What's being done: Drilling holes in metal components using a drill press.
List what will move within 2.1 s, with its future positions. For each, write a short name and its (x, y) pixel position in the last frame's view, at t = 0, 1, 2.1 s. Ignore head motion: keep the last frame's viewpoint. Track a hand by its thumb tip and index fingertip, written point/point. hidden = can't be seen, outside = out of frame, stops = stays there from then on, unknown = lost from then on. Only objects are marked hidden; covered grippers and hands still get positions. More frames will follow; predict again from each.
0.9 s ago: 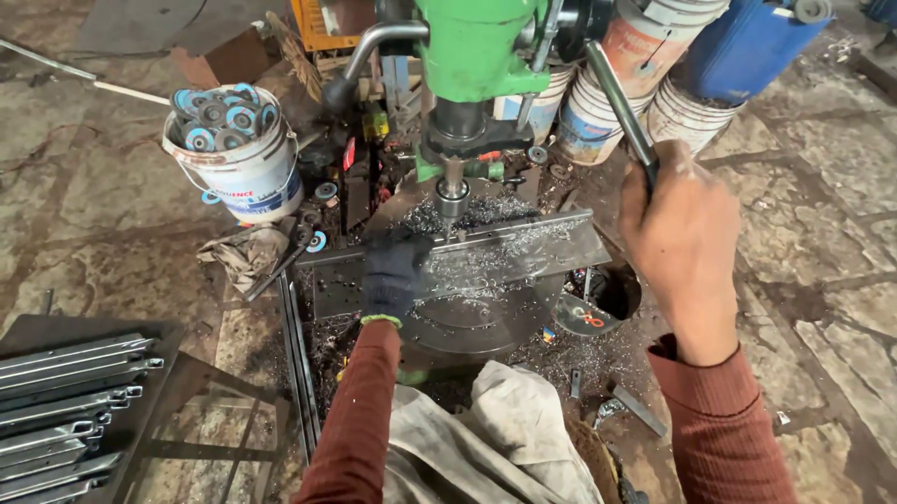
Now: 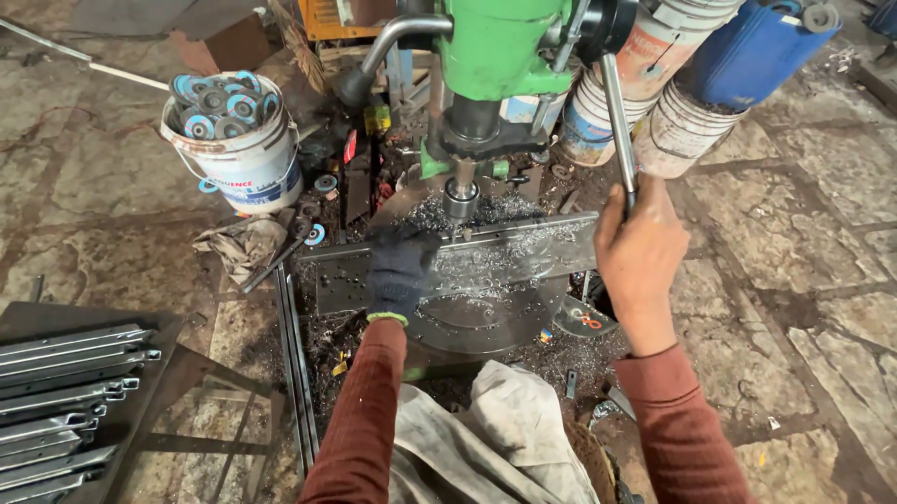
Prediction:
drill press feed lever: (619, 133) (648, 105) (643, 105)
left hand: (432, 255)/(430, 242) (428, 257)/(422, 250) (435, 256)/(426, 262)
right hand: (616, 186)/(630, 184) (659, 145)/(678, 144) (653, 153)/(668, 158)

